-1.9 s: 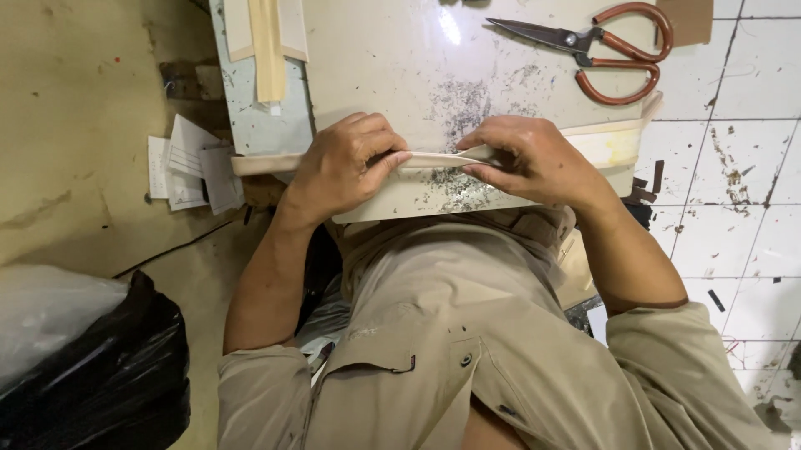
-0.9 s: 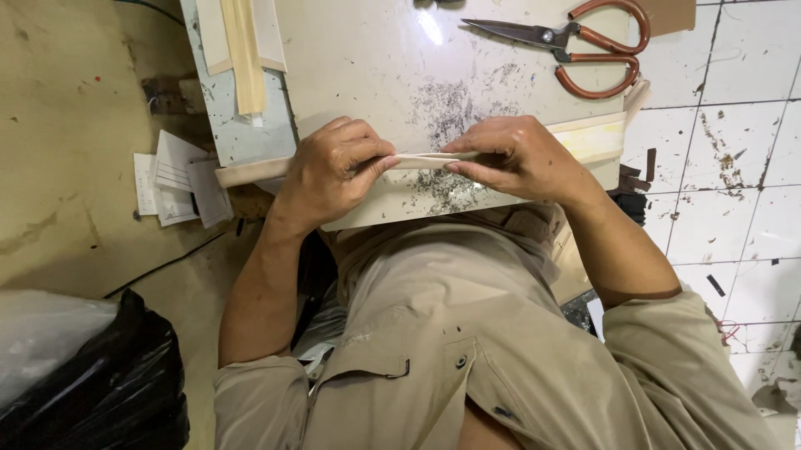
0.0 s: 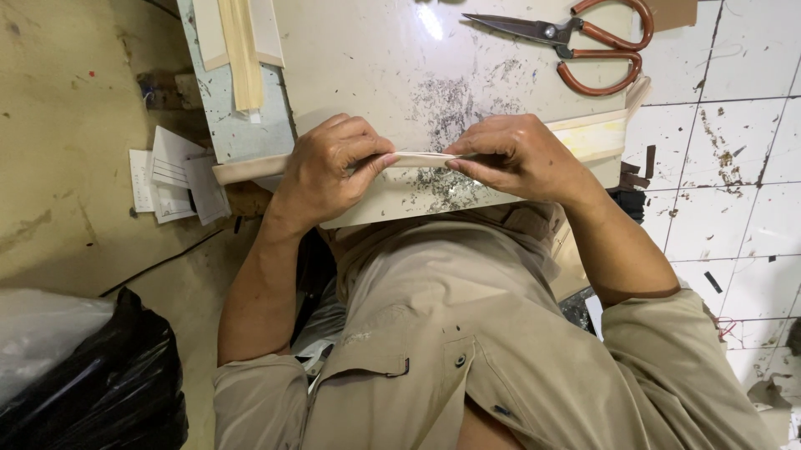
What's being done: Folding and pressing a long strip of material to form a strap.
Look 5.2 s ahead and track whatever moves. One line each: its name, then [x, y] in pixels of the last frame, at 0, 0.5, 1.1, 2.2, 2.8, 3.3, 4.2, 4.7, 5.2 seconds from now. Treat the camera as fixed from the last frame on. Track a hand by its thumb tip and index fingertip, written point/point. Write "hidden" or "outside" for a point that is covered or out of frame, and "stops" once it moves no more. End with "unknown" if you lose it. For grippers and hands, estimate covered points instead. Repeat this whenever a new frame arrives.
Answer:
right hand: [452, 163]/[443, 160] [453, 163]/[445, 161] [443, 162]/[436, 160] [425, 164]/[420, 162] [422, 170]/[416, 166] [457, 166]/[452, 142] [450, 166]/[444, 149] [449, 165]/[442, 155] [451, 164]/[442, 158]

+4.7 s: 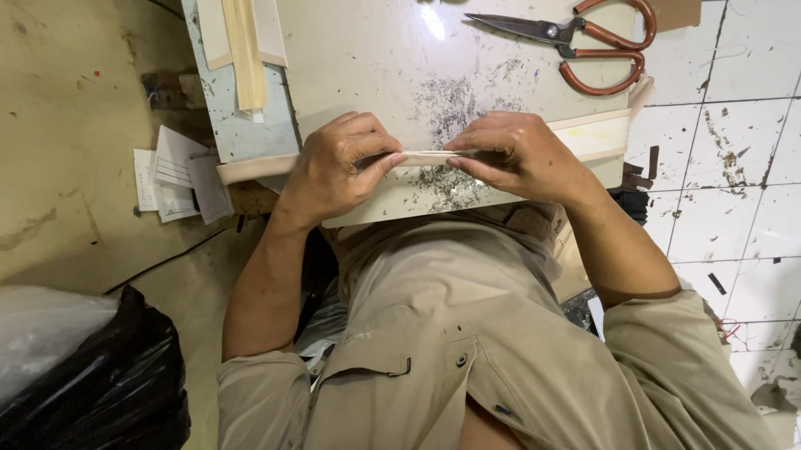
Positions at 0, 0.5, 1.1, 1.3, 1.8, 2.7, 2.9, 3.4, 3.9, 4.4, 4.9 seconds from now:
left hand: [400, 154]/[402, 154] [401, 154]/[402, 155] [399, 155]/[400, 156] [398, 154]/[401, 157] [396, 156]/[398, 159] [389, 154]/[389, 153] [385, 150]/[385, 150] [412, 154]/[415, 151] [406, 151]/[411, 150] stops
right hand: [451, 164]/[444, 154] [453, 163]/[444, 157] [445, 160]/[438, 159] [447, 162]/[440, 161] [434, 164]/[430, 166] [445, 169]/[435, 150] [453, 164]/[443, 145] [454, 161]/[447, 146] [456, 158]/[449, 149] [459, 158]/[450, 156] [459, 160]/[450, 157]

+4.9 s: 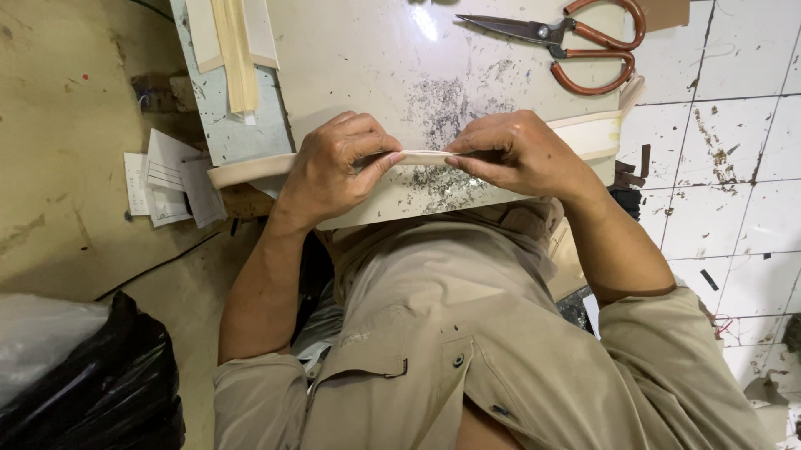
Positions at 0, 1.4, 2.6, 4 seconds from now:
left hand: [397, 151]/[401, 152] [405, 158]/[403, 159] [409, 154]/[412, 153] [413, 156]/[419, 151]
right hand: [453, 161]/[443, 158] [419, 171]/[415, 166] [437, 157]/[440, 148] [438, 164]/[435, 149]

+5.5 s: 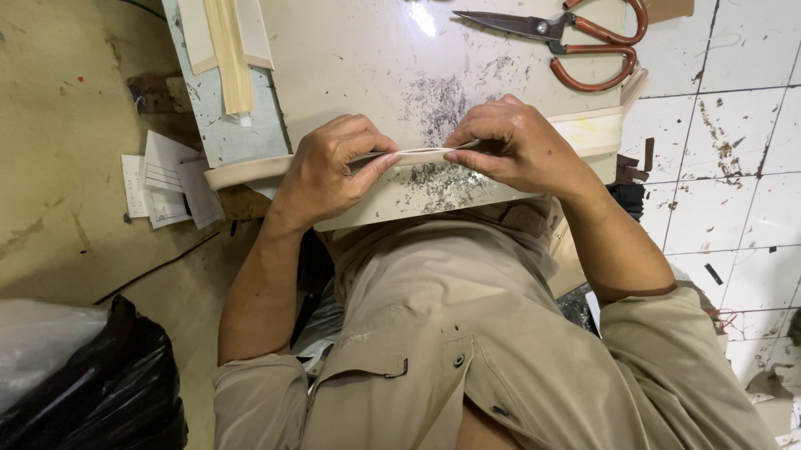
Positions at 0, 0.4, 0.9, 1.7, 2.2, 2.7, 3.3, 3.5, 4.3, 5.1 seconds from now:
long beige strap strip: [423, 155] [423, 156] [417, 160] [412, 162] [405, 162] [401, 163] [406, 161] [415, 156] [427, 156] [426, 156]
left hand: [393, 157]/[395, 156] [392, 157]/[395, 157] [392, 161]/[393, 159] [389, 161]/[391, 161] [390, 161]/[391, 159] [391, 165]/[392, 161] [373, 163]/[375, 159] [401, 166]/[402, 153] [401, 157]/[402, 156] [398, 158]/[401, 157]
right hand: [447, 158]/[446, 155] [448, 158]/[446, 156] [437, 160]/[436, 159] [431, 164]/[431, 159] [422, 167]/[420, 161] [411, 169]/[406, 164] [438, 171]/[431, 153] [436, 168]/[432, 150] [449, 165]/[447, 149] [452, 159]/[447, 153]

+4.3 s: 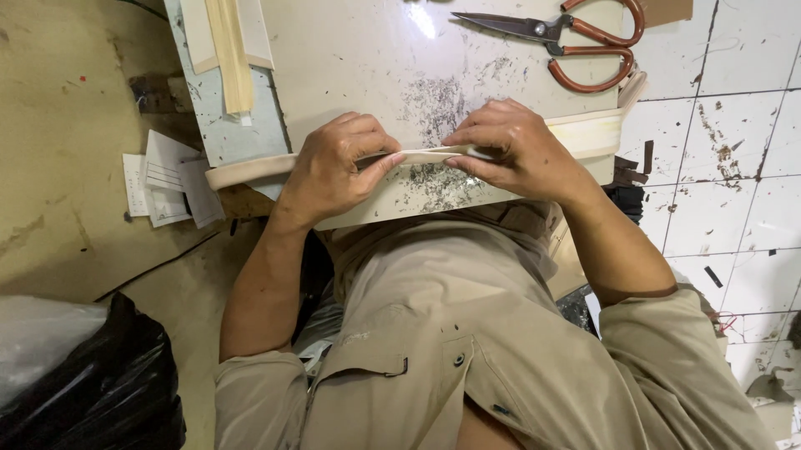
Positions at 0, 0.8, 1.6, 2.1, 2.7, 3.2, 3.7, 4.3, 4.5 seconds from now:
right hand: [447, 164]/[445, 149] [450, 159]/[446, 152] [451, 159]/[446, 154] [455, 157]/[455, 132] [450, 154]/[448, 125] [448, 157]/[449, 148] stops

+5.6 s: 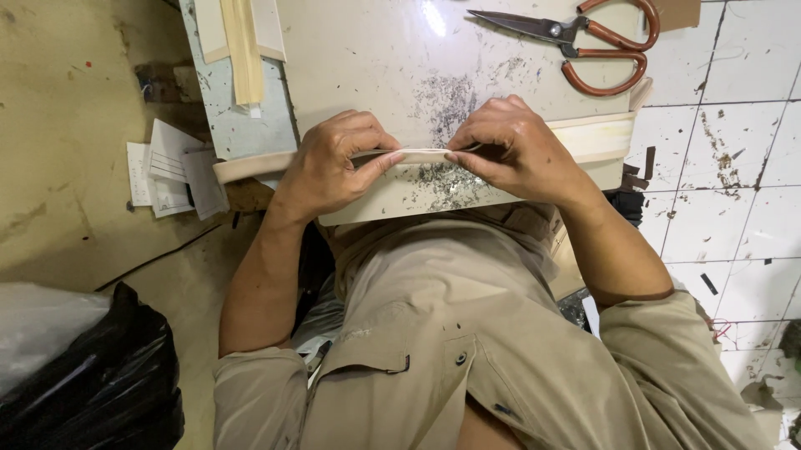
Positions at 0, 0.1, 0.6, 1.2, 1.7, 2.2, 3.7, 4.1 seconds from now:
left hand: [398, 154]/[398, 156] [400, 156]/[398, 157] [398, 156]/[400, 157] [397, 159]/[400, 158] [413, 161]/[414, 160] [418, 164]/[420, 158] [410, 153]/[412, 153] [406, 154]/[410, 155]
right hand: [449, 158]/[448, 155] [443, 161]/[443, 153] [440, 157]/[438, 152] [429, 160]/[426, 154] [427, 161]/[426, 163] [432, 162]/[431, 161] [464, 163]/[458, 151] [466, 164]/[457, 153]

